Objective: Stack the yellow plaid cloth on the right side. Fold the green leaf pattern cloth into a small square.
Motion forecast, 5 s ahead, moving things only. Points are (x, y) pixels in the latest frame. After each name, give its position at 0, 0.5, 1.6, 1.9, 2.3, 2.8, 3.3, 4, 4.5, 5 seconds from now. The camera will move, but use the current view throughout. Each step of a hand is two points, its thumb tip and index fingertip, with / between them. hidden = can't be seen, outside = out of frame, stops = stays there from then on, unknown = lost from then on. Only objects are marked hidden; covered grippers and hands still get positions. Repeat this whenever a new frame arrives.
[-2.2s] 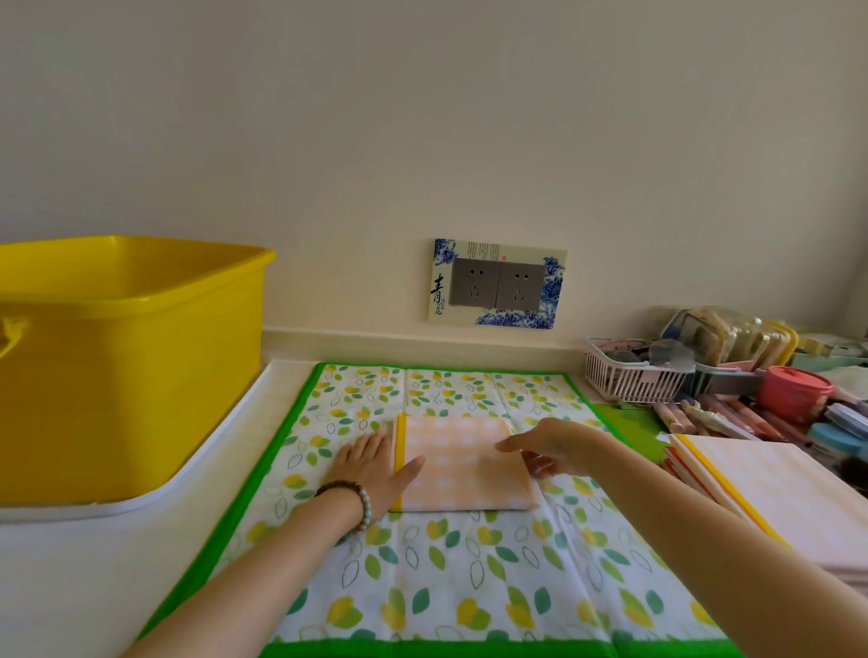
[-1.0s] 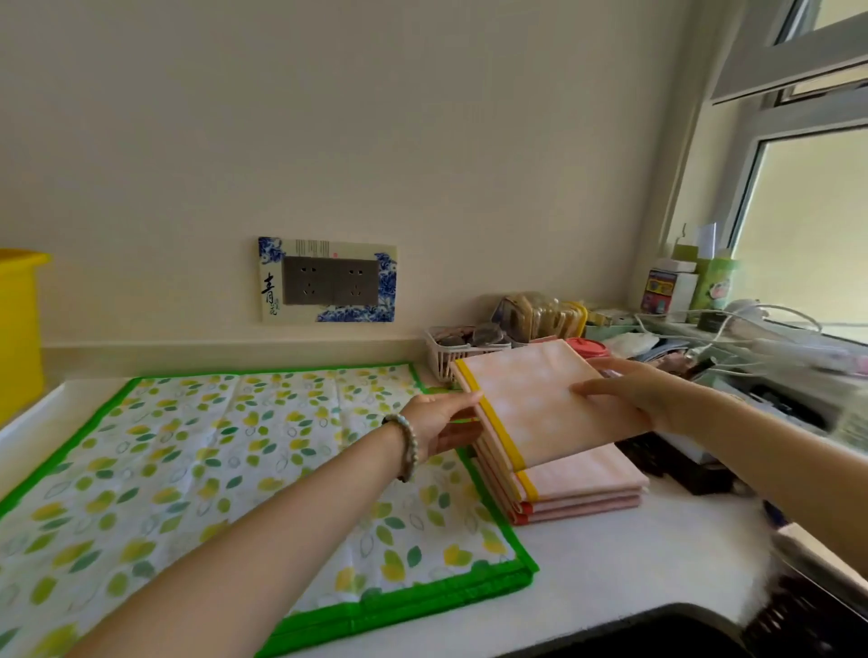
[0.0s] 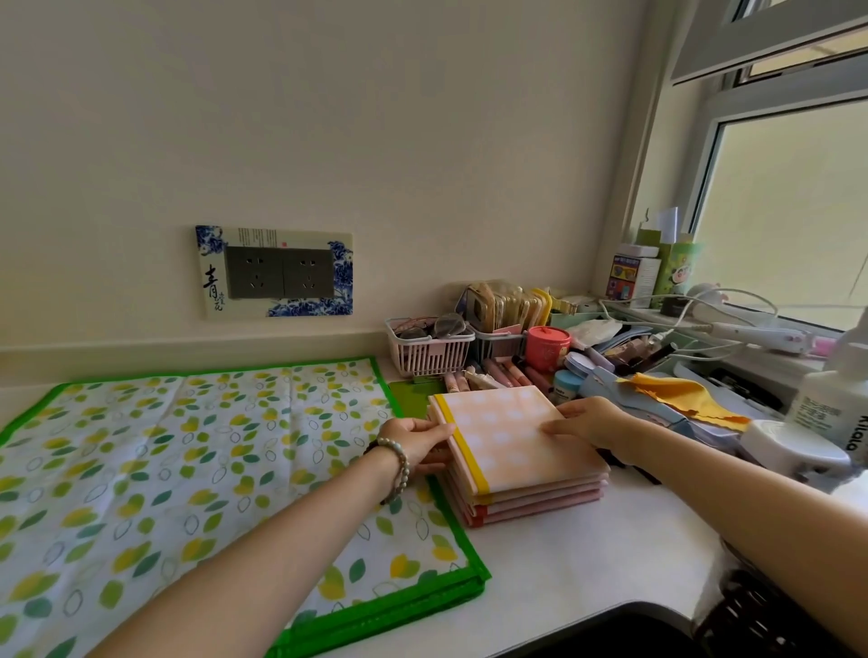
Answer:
green leaf pattern cloth: (197, 475) (197, 475) (158, 505) (157, 500) (163, 485) (217, 450) (225, 461) (215, 458) stops
left hand: (455, 424)/(444, 428) (378, 412)/(366, 407) outside/(83, 616) outside outside (75, 387)/(85, 367) (153, 504)/(162, 463) (159, 513)/(158, 466) (135, 529)/(159, 465) (161, 523)/(159, 467)
right hand: (538, 425)/(548, 416) (449, 377)/(454, 352) outside/(97, 645) (176, 632)/(180, 617) (238, 504)/(239, 508) (265, 373)/(274, 372) (271, 413)/(277, 414) (186, 482)/(207, 447) (332, 454)/(346, 428) (175, 514)/(187, 472)

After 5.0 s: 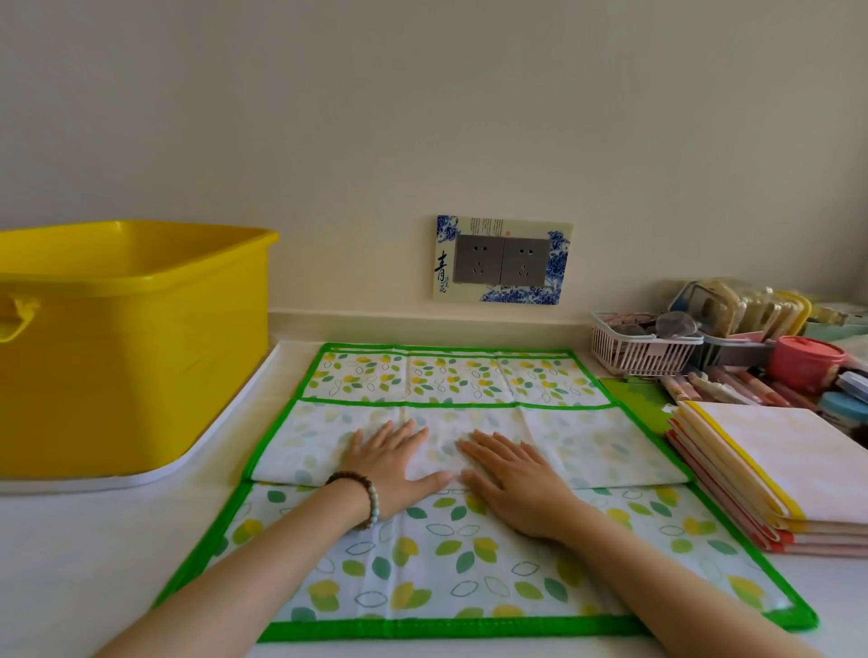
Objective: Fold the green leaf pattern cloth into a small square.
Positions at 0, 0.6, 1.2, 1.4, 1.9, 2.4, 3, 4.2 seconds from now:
green leaf pattern cloth: (454, 423) (457, 427) (458, 423) (458, 421) (457, 431) (475, 435) (466, 438) (458, 432)
left hand: (452, 472)/(429, 423) (375, 468)/(369, 431) (404, 477)/(408, 463) (400, 459)/(411, 450) (397, 451)/(363, 476) (391, 376)/(394, 354) (439, 436)/(436, 403) (452, 460)/(429, 409)
right hand: (462, 468)/(457, 432) (462, 470)/(457, 434) (464, 469)/(457, 440) (470, 483)/(462, 445) (547, 464)/(551, 488) (549, 402)/(556, 403) (515, 404)/(516, 404) (480, 435)/(487, 407)

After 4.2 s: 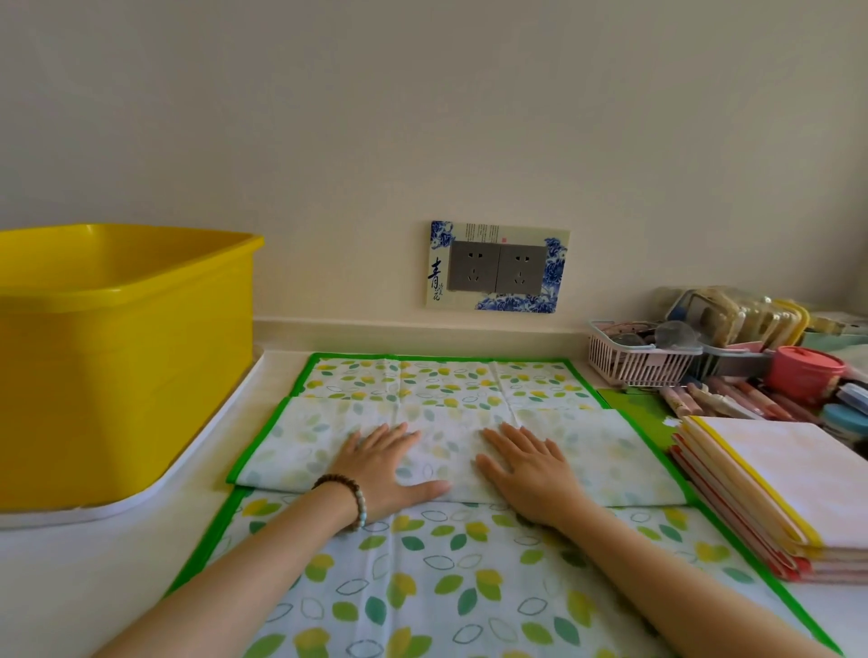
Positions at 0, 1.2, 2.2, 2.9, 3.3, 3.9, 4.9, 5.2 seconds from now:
green leaf pattern cloth: (454, 450) (454, 449) (457, 455) (429, 445) (437, 463) (469, 478) (469, 481) (477, 430)
left hand: (449, 485)/(424, 426) (439, 472)/(426, 431) (451, 423)/(427, 403) (415, 394)/(418, 391) (393, 402)/(379, 402) (424, 547)/(427, 490) (408, 504)/(413, 485) (397, 492)/(399, 465)
right hand: (478, 453)/(484, 422) (444, 484)/(448, 442) (447, 482)/(456, 436) (476, 439)/(505, 401) (472, 471)/(475, 451) (517, 475)/(515, 443) (545, 520)/(515, 489) (525, 447)/(527, 470)

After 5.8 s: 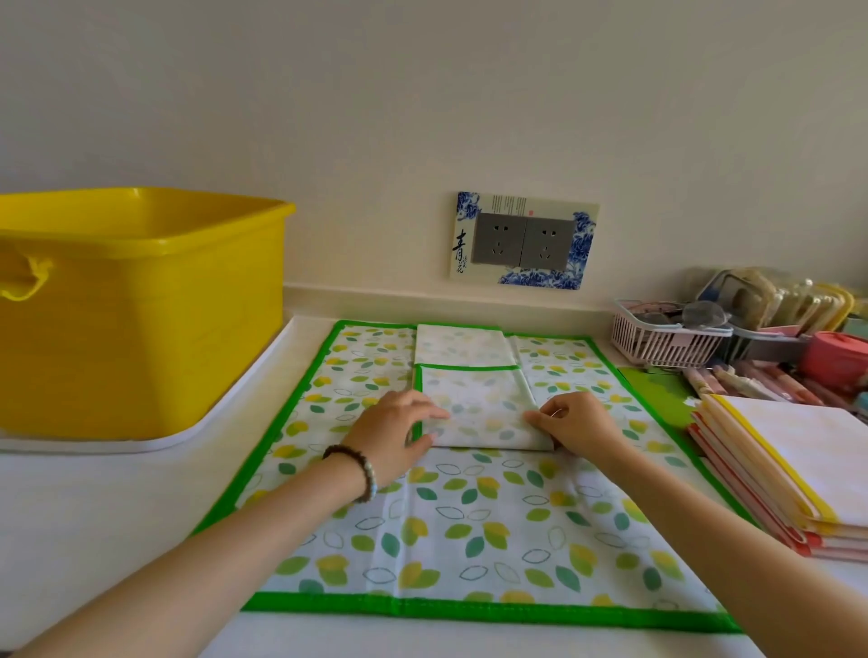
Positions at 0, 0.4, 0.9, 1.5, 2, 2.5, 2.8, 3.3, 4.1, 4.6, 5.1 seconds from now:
green leaf pattern cloth: (472, 393) (471, 393) (471, 394) (472, 395) (475, 414) (487, 474) (487, 487) (503, 409) (490, 418) (477, 426) (477, 426)
left hand: (441, 428)/(450, 406) (461, 459)/(472, 437) (452, 466)/(466, 437) (450, 466)/(464, 439) (425, 474)/(460, 432) (371, 496)/(482, 495) (385, 512)/(475, 494) (426, 445)/(412, 465) (458, 407)/(454, 380) (460, 417)/(449, 387) (458, 416)/(450, 386)
right hand: (523, 409)/(536, 421) (493, 433)/(481, 401) (533, 466)/(509, 432) (529, 447)/(511, 404) (554, 477)/(539, 471) (585, 516)/(516, 472) (539, 562)/(498, 494) (552, 454)/(556, 476) (531, 429)/(542, 429) (469, 379)/(460, 363) (494, 401)/(504, 378)

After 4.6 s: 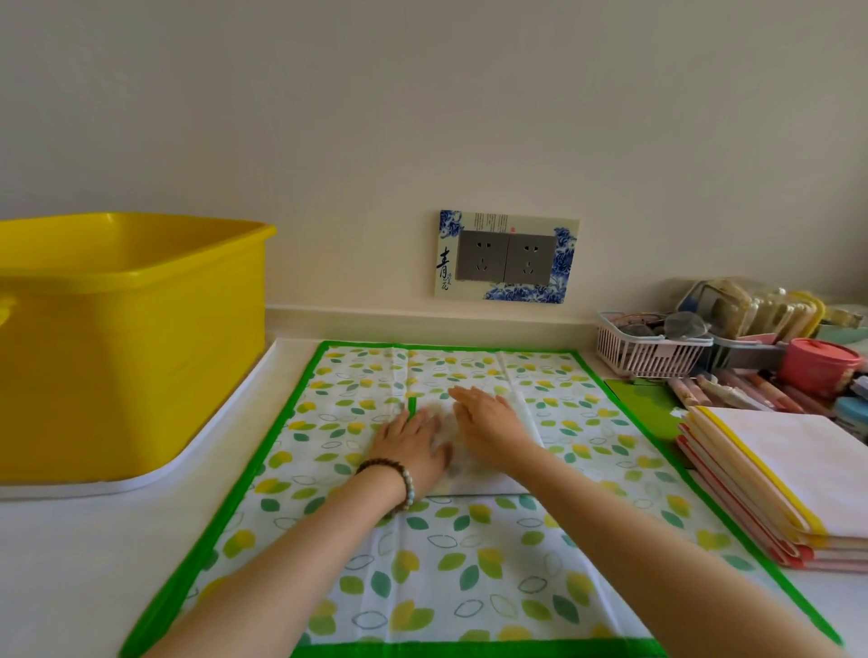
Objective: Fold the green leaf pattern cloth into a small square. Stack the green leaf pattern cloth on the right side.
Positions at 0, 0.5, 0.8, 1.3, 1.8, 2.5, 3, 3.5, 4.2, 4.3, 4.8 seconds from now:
green leaf pattern cloth: (468, 448) (467, 447) (469, 446) (471, 444) (470, 444) (477, 447) (481, 439) (531, 387) (854, 430) (850, 443) (827, 467)
left hand: (450, 439)/(438, 408) (448, 438)/(439, 407) (436, 448)/(429, 418) (430, 457)/(422, 424) (430, 457)/(421, 425) (463, 418)/(443, 393) (455, 402)/(432, 382) (489, 343)/(477, 374) (778, 409)/(769, 409) (771, 425)/(754, 419) (750, 446)/(725, 444)
right hand: (458, 399)/(448, 383) (483, 420)/(493, 396) (488, 422)/(504, 396) (442, 436)/(442, 406) (482, 451)/(502, 413) (491, 443)/(515, 408) (515, 420)/(522, 422) (568, 369)/(566, 351) outside outside (861, 450)/(859, 447)

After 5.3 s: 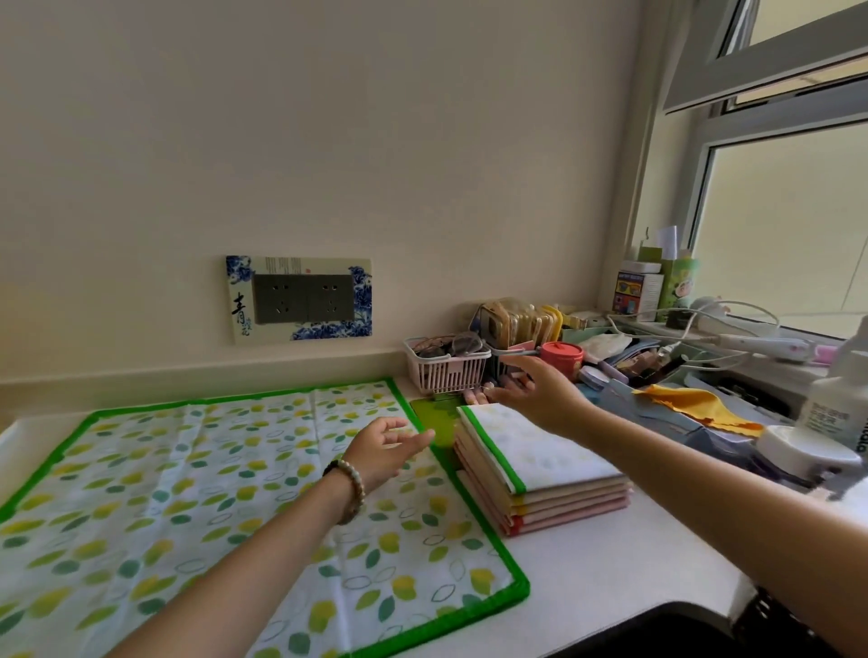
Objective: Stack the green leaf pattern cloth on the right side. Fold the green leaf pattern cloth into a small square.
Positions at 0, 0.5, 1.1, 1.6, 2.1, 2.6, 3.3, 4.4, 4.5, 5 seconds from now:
green leaf pattern cloth: (251, 488) (251, 488) (228, 522) (233, 513) (262, 477) (265, 466) (260, 470) stops
left hand: (435, 427)/(409, 420) (190, 615)/(192, 522) outside/(163, 618) outside (122, 473)/(94, 493) (194, 462)/(203, 434) (216, 519)/(212, 480) (221, 527)/(211, 479) (223, 528)/(211, 479) (178, 539)/(190, 494)
right hand: (484, 393)/(499, 355) (262, 554)/(280, 492) outside/(184, 618) (282, 643)/(270, 617) (321, 454)/(320, 444) (312, 407)/(319, 408) (230, 468)/(236, 453) (303, 476)/(313, 448) (248, 499)/(256, 468) (227, 521)/(231, 483)

